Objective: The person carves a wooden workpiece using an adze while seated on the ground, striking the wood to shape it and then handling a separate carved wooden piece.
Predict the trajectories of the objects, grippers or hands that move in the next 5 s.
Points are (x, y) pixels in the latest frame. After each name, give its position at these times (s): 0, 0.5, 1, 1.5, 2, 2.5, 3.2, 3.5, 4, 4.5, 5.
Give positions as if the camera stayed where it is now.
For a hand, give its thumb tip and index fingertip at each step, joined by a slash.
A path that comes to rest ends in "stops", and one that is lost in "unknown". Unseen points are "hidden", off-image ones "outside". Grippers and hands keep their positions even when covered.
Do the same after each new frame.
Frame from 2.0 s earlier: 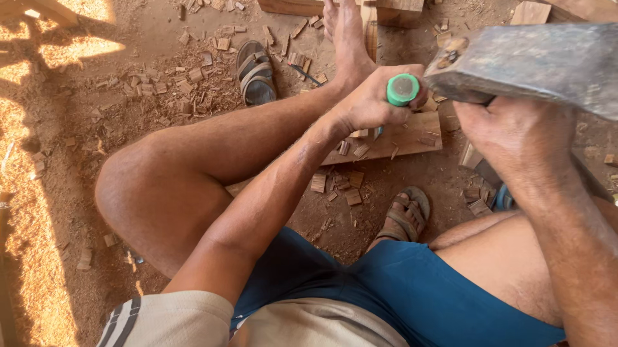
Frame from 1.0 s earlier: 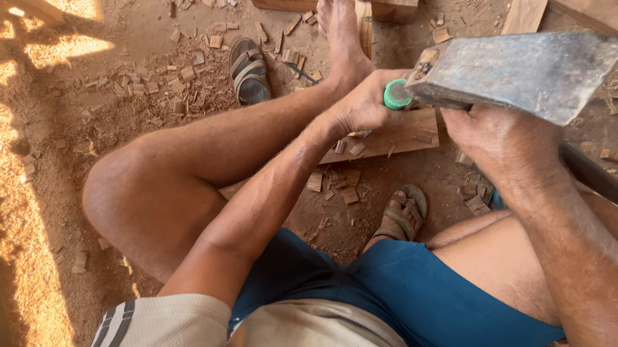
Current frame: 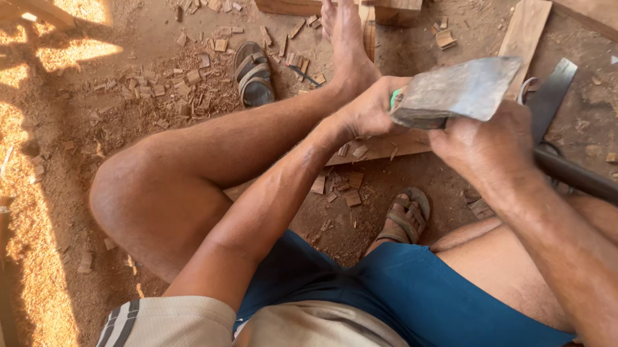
steel adze with dark wooden handle: (462, 94) (458, 101) (493, 93) (507, 97) (470, 100) (422, 110) (487, 81) (423, 107) (582, 65) (602, 35) (560, 51)
green-handled chisel: (395, 100) (387, 101) (396, 108) (398, 110) (392, 106) (380, 110) (391, 98) (377, 112) (394, 65) (334, 108) (346, 112)
left hand: (422, 121)/(438, 101) (408, 123)/(426, 99) (413, 128)/(434, 101) (408, 123)/(435, 98) (408, 125)/(431, 100) (407, 131)/(419, 107) (406, 117)/(426, 82) (402, 133)/(416, 116) (397, 95)/(404, 43) (357, 125)/(348, 113) (362, 131)/(360, 118)
right hand: (431, 111)/(439, 97) (428, 117)/(435, 106) (448, 97)/(459, 84) (446, 110)/(456, 90) (439, 125)/(452, 112) (433, 128)/(439, 122) (438, 103)/(459, 93) (421, 119)/(425, 109) (478, 60)/(510, 40) (517, 54)/(549, 43) (469, 76)/(503, 51)

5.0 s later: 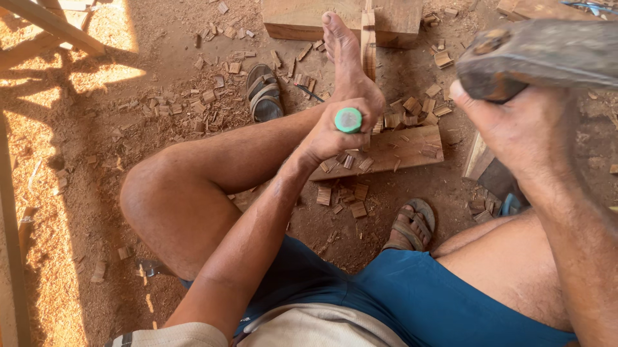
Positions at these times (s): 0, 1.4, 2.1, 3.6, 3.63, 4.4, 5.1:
steel adze with dark wooden handle: (541, 60) (537, 41) (401, 103) (487, 100) (487, 100) (454, 115) (460, 120)
green-handled chisel: (349, 122) (347, 117) (358, 112) (348, 116) (348, 116) (358, 123) hidden
left hand: (365, 140)/(362, 128) (366, 135)/(361, 122) (372, 134)/(389, 107) (367, 138)/(361, 123) (367, 137)/(361, 122) (374, 141)/(373, 128) (395, 137)/(399, 114)
right hand: (459, 85)/(489, 62) (466, 80)/(477, 74) (426, 125)/(434, 118) (428, 104)/(437, 92) (427, 105)/(436, 92) (403, 114)/(430, 98) (430, 95)/(455, 94)

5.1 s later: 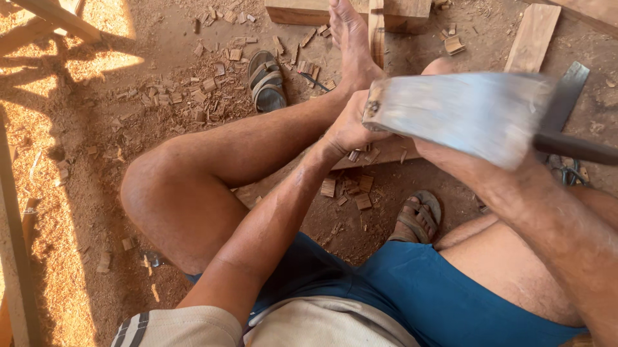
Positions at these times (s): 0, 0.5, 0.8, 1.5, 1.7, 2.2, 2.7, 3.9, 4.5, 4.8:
steel adze with dark wooden handle: (464, 114) (417, 113) (421, 116) (449, 118) (441, 123) (433, 128) (425, 124) (388, 132) (442, 111) (437, 115)
left hand: (396, 130)/(401, 106) (405, 136)/(410, 108) (404, 133)/(409, 103) (375, 128)/(375, 108) (374, 129)/(374, 109) (387, 128)/(384, 109) (397, 124)/(394, 110) (404, 137)/(406, 96) (379, 131)/(383, 113) (384, 128)/(387, 110)
right hand: (433, 87)/(459, 86) (425, 106)/(434, 104) (430, 113)/(437, 111) (407, 116)/(434, 99) (412, 115)/(433, 98) (407, 118)/(430, 106) (401, 121)/(421, 106) (412, 141)/(427, 133) (422, 116)/(431, 94) (418, 105)/(424, 96)

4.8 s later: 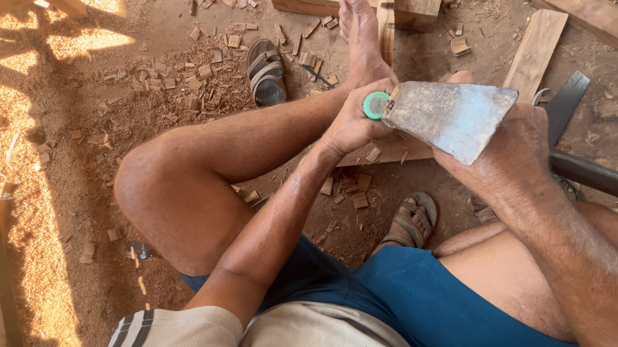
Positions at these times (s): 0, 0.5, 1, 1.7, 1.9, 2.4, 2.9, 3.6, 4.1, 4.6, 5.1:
steel adze with dark wooden handle: (454, 118) (430, 124) (414, 117) (461, 105) (447, 117) (462, 142) (388, 137) (436, 137) (395, 140) (422, 134) (457, 133)
green-handled chisel: (376, 107) hidden hidden (360, 95) (366, 104) (379, 102) (391, 108) (372, 105) (383, 105) (365, 104) (374, 102)
left hand: (392, 127)/(396, 109) (409, 127)/(408, 102) (414, 122)/(406, 108) (371, 118)/(372, 100) (381, 124)/(381, 108) (411, 125)/(411, 103) (404, 138)/(406, 113) (400, 125)/(393, 111) (407, 132)/(405, 113) (394, 118)/(391, 107) (408, 122)/(410, 91)
right hand: (435, 107)/(441, 97) (418, 131)/(422, 119) (417, 118)/(436, 116) (435, 115)/(442, 98) (437, 112)/(449, 93) (427, 120)/(452, 112) (413, 128)/(428, 117) (419, 120)/(447, 113) (401, 124)/(428, 122) (412, 117)/(441, 111) (430, 110)/(446, 119)

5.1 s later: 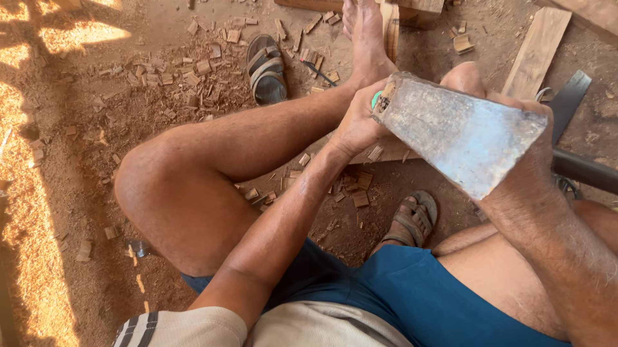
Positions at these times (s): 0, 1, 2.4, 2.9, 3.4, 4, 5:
steel adze with dark wooden handle: (462, 133) (392, 129) (463, 116) (456, 122) (447, 128) (397, 134) (456, 112)
green-handled chisel: (376, 100) hidden (371, 94) (371, 97) (376, 91) (388, 94) (377, 103)
left hand: (411, 120)/(412, 89) (412, 126)/(414, 108) (384, 113)/(385, 98) (386, 121)/(389, 100) (409, 105)/(405, 91) (414, 115)/(409, 102) (392, 123)/(396, 105)
right hand: (434, 110)/(450, 118) (420, 125)/(438, 113) (444, 108)/(458, 103) (433, 113)/(458, 107) (430, 110)/(460, 104) (404, 122)/(437, 116) (436, 112)/(457, 101)

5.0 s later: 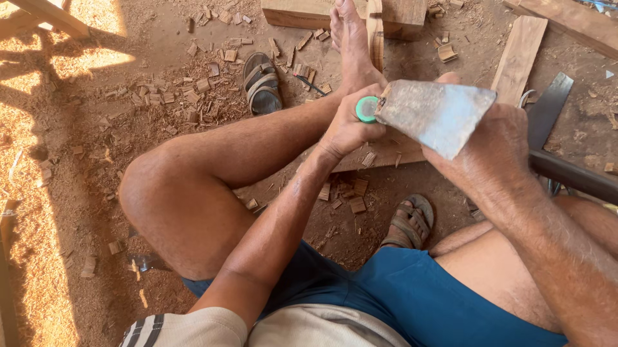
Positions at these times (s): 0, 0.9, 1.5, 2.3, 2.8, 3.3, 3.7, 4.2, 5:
steel adze with dark wooden handle: (439, 116) (372, 145) (444, 116) (389, 125) (579, 45) (581, 141) outside outside (555, 140)
green-handled chisel: (367, 110) (376, 116) (361, 112) (363, 108) (360, 106) (370, 111) (424, 58) (610, 84) (600, 168)
carved wooden piece with curved edge: (377, 56) (377, 56) (377, 56) (377, 56) (377, 56) (377, 56) (377, 56) (377, 56) (408, 10)
left hand: (382, 129)/(384, 111) (395, 141)/(391, 123) (377, 130)/(375, 115) (391, 121)/(388, 109) (375, 121)/(372, 108) (391, 123)/(383, 114) (473, 46)/(448, 44) (588, 8)/outside (386, 31)/(413, 39)
right hand: (420, 116)/(440, 105) (389, 127)/(409, 124) (432, 101)/(443, 101) (403, 120)/(429, 115) (537, 109)/(545, 92) (557, 62)/(582, 40) outside (568, 129)/(576, 117) outside

